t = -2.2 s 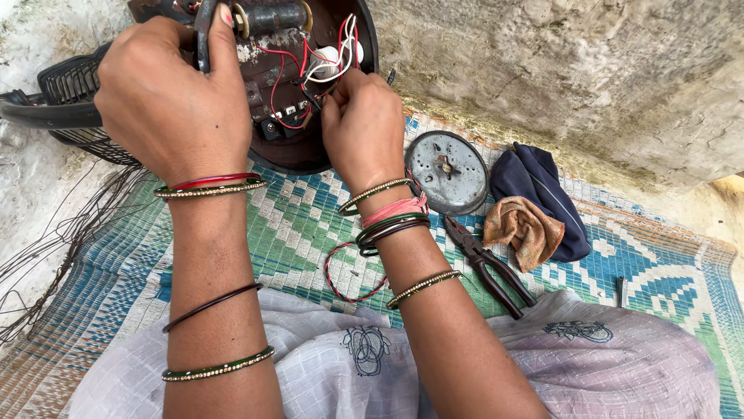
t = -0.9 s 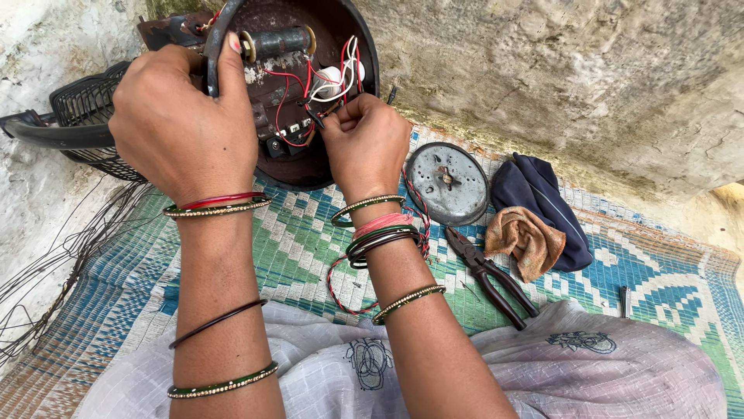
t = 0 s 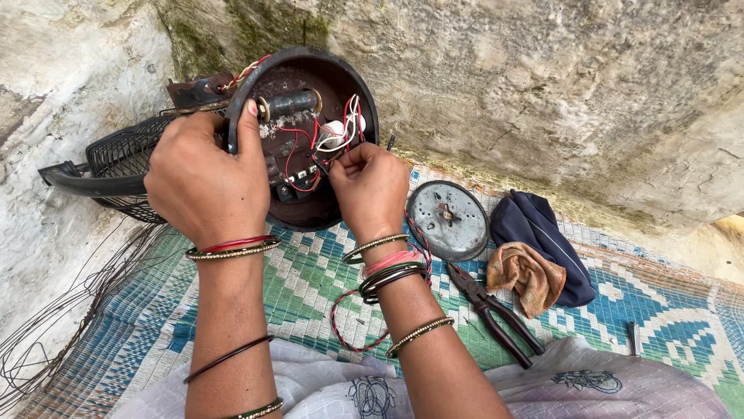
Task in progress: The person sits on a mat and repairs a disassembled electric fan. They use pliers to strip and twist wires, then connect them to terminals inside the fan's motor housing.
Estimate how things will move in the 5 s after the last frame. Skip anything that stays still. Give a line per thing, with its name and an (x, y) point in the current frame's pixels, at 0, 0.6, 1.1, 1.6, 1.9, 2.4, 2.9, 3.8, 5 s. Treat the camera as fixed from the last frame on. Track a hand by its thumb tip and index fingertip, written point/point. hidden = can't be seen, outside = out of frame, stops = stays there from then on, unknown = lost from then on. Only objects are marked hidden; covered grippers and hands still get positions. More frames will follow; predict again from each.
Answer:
right hand: (338, 164)/(343, 170) (334, 165)/(341, 165) (376, 202)/(372, 205) (443, 246)/(441, 247) (473, 249)/(472, 249) (478, 239)/(481, 246) (485, 230)/(478, 228) (483, 231)/(485, 236) (374, 158)/(373, 143)

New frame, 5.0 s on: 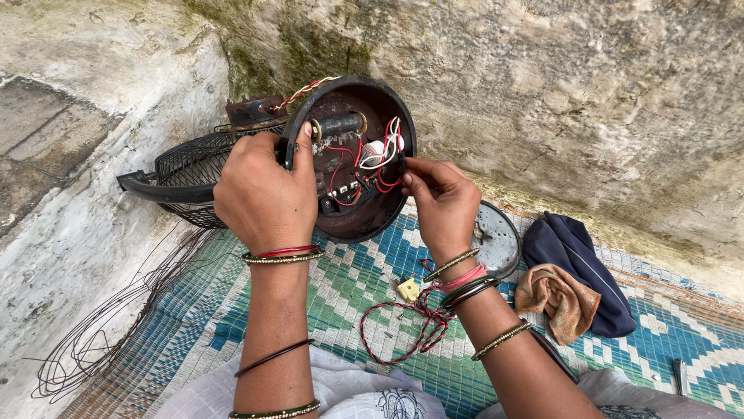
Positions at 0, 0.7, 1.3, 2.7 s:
right hand: (410, 175)/(409, 161) (395, 174)/(396, 164) (391, 177)/(397, 176) (413, 177)/(416, 169)

